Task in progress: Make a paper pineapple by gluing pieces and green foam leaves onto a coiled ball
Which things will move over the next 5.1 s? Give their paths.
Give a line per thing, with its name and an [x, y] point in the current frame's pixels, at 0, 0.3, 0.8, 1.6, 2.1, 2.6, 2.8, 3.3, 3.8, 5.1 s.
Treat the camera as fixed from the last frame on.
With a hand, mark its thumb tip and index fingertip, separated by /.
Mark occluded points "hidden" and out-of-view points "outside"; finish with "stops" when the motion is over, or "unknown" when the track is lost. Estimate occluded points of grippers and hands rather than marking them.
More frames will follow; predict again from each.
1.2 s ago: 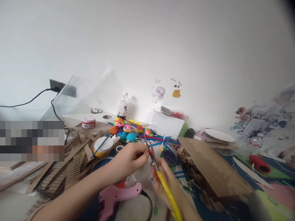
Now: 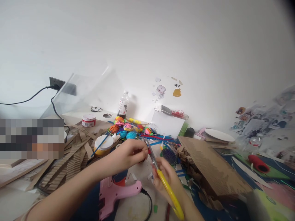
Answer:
left hand: [148, 153]/[146, 163] [151, 145]/[145, 158] [150, 151]/[146, 162] [151, 151]/[148, 163] [150, 152]/[147, 163] [148, 152]/[147, 163] [146, 153]/[145, 164] [147, 149]/[146, 156] [148, 151]/[148, 159] [149, 153]/[148, 161]

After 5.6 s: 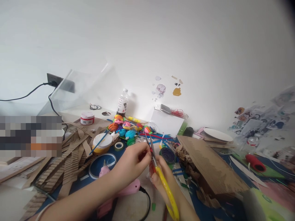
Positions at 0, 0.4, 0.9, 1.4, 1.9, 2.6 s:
scissors with yellow and red handles: [156, 167] [157, 167] [156, 167] [150, 168] [135, 176] [137, 180]
tiny red craft piece: [151, 150] [150, 148] [149, 148] [140, 144] [136, 134] [150, 154]
left hand: [149, 153]/[147, 161] [148, 150]/[147, 157] [148, 150]/[147, 159] [137, 145]/[137, 155] [133, 135]/[131, 145] [146, 156]/[144, 163]
right hand: [152, 173]/[148, 163] [150, 173]/[149, 160] [147, 174]/[147, 161] [144, 178]/[147, 161] [139, 192]/[135, 170] [151, 169]/[147, 169]

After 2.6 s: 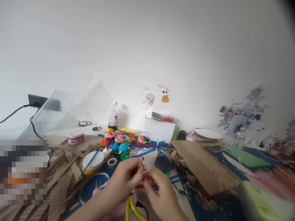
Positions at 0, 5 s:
left hand: [140, 169]/[138, 177] [159, 213]/[154, 174]

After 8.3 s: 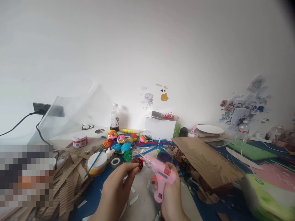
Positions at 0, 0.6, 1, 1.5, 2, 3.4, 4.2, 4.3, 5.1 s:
pink hot glue gun: [161, 172] [160, 173] [160, 172] [160, 173] [161, 172] [162, 173] [161, 174] [161, 173] [151, 172]
left hand: [136, 169]/[137, 168] [133, 164]/[133, 170] [135, 160]/[134, 167] [136, 159]/[134, 167] [135, 156]/[134, 166] [124, 154]/[123, 159] [122, 156]/[119, 165] [121, 158]/[118, 166] [157, 190]/[151, 185]
right hand: [163, 166]/[164, 168] [164, 165]/[163, 168] [163, 165]/[164, 168] [162, 167]/[163, 168] [161, 167]/[163, 168] [161, 174]/[164, 167] [160, 173]/[164, 167] [160, 173]/[163, 167] [159, 167]/[158, 171]

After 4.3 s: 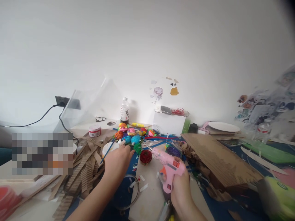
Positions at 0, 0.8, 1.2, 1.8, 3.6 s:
pink hot glue gun: [170, 166] [161, 163] [152, 165] [144, 156] [145, 159]
left hand: [132, 149]/[128, 155] [166, 181]/[160, 175] [160, 171]/[159, 161] [155, 160]/[156, 174] [145, 153]/[150, 175]
right hand: [169, 165]/[172, 160] [169, 159]/[167, 163] [175, 154]/[170, 160] [178, 149]/[176, 154] [178, 152]/[176, 156]

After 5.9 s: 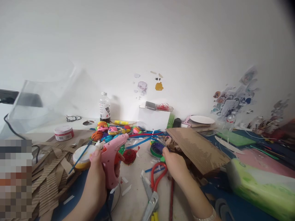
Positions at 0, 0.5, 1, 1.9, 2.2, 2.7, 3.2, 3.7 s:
pink hot glue gun: [111, 155] [111, 155] [110, 159] [124, 151] [118, 148] [120, 150] [119, 150] [117, 149]
translucent glue stick: hidden hidden hidden [159, 145] [155, 158] [154, 167] [153, 164] [151, 168]
left hand: [102, 145]/[119, 156] [103, 147]/[121, 156] [96, 149]/[120, 169] [129, 158]/[130, 153] [126, 157]/[120, 155] [122, 161]/[117, 157] [124, 159]/[119, 155] [120, 159]/[115, 158]
right hand: [166, 155]/[164, 156] [168, 152]/[165, 152] [169, 153]/[166, 153] [172, 144]/[171, 144] [172, 166]/[170, 160] [172, 170]/[171, 161] [169, 168]/[169, 161] [167, 167]/[166, 165]

